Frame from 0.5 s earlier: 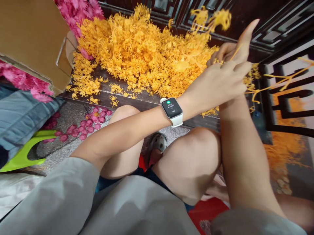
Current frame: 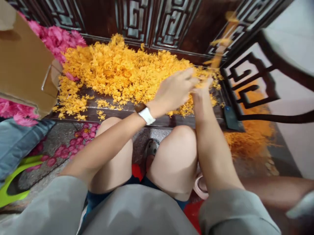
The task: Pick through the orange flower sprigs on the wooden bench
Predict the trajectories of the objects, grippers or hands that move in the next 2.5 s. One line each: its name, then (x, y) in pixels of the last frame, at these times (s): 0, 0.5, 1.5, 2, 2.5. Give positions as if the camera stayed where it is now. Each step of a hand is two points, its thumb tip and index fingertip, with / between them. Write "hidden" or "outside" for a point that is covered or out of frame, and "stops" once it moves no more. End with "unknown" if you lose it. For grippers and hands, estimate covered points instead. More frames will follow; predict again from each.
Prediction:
orange flower sprig: (216, 59) (165, 57) (143, 59) (160, 42) (156, 59)
left hand: (189, 85)/(196, 87) (165, 60)/(170, 49) (150, 59)/(151, 55) (162, 72)/(166, 70) (157, 71)/(157, 74)
right hand: (213, 55)/(201, 75) (201, 52)/(187, 67) (203, 69)/(184, 77) (184, 60)/(183, 63) (205, 23)/(190, 33)

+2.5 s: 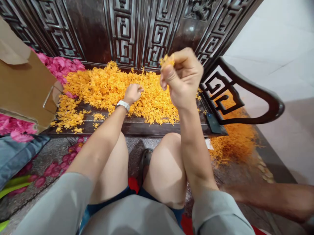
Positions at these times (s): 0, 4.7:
left hand: (143, 88)/(144, 91) (149, 83)/(148, 83)
right hand: (161, 63)/(158, 66) (148, 81)/(141, 87)

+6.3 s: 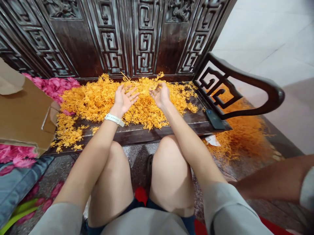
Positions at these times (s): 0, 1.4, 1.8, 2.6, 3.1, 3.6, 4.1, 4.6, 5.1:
thin orange flower sprig: (126, 80) (138, 89) (143, 92) (132, 89) (143, 95) (146, 96) (146, 96) (149, 98) (134, 91)
left hand: (126, 82)/(130, 84) (145, 85)/(141, 90) (143, 84)/(144, 89) (140, 82)/(137, 84) (154, 96)/(150, 96) (152, 98)/(146, 101) (151, 92)/(145, 96) (150, 94)/(147, 98) (135, 79)/(143, 81)
right hand: (160, 79)/(159, 86) (139, 77)/(139, 83) (142, 79)/(143, 86) (155, 80)/(156, 84) (144, 86)/(144, 92) (146, 79)/(147, 89) (152, 72)/(148, 85) (153, 73)/(151, 88) (170, 70)/(158, 84)

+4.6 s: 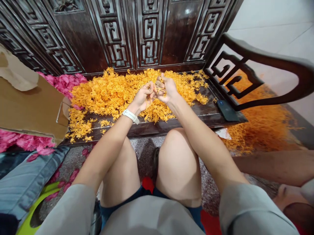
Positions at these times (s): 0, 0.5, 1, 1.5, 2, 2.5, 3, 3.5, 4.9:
thin orange flower sprig: (154, 89) (139, 82) (135, 74) (116, 75) (144, 89) (170, 133) hidden hidden hidden
left hand: (155, 85)/(152, 89) (139, 70)/(148, 71) (133, 66)/(137, 61) (126, 68)/(125, 67) (146, 79)/(149, 76) (126, 93)/(126, 90) (140, 109)/(139, 105) (136, 108)/(137, 107) (116, 95)/(117, 97)
right hand: (158, 62)/(156, 79) (176, 57)/(164, 74) (153, 73)/(152, 87) (144, 128)/(147, 132) (142, 92)/(142, 86) (165, 99)/(166, 100) (166, 77)/(166, 71) (153, 98)/(152, 95) (117, 101)/(118, 91)

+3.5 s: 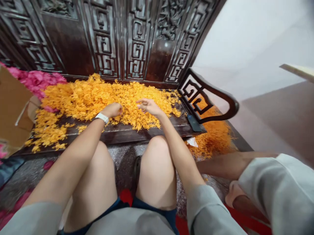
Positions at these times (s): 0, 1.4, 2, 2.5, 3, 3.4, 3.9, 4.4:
branched orange flower sprig: hidden hidden (119, 97) (148, 93) (156, 86) (142, 88) (124, 95) (115, 79)
left hand: (121, 114)/(121, 113) (102, 99)/(102, 102) (105, 105)/(104, 92) (108, 103)/(96, 96) (117, 98)/(103, 90) (138, 91)/(134, 96) (119, 82)/(118, 85) (113, 81)/(109, 88)
right hand: (138, 106)/(137, 104) (102, 106)/(103, 96) (113, 100)/(116, 97) (143, 89)/(147, 92) (157, 88)/(159, 87) (139, 87)/(138, 85) (125, 104)/(134, 111) (134, 93)/(137, 88)

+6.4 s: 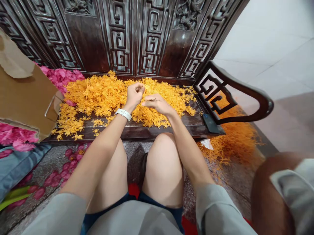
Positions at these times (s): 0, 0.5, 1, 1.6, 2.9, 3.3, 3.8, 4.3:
branched orange flower sprig: (144, 93) (137, 83) (148, 94) (150, 94) (143, 82) (144, 86) (144, 92) (150, 117)
left hand: (145, 86)/(143, 90) (138, 78)/(136, 88) (152, 89)/(144, 99) (152, 86)/(150, 92) (143, 77)/(144, 81) (143, 81)/(146, 83) (140, 85)/(140, 87) (133, 79)/(131, 84)
right hand: (139, 105)/(154, 106) (160, 84)/(158, 88) (147, 92)/(150, 98) (153, 85)/(151, 92) (161, 95)/(163, 96) (141, 97)/(142, 96) (148, 91)/(154, 97) (154, 93)/(155, 96)

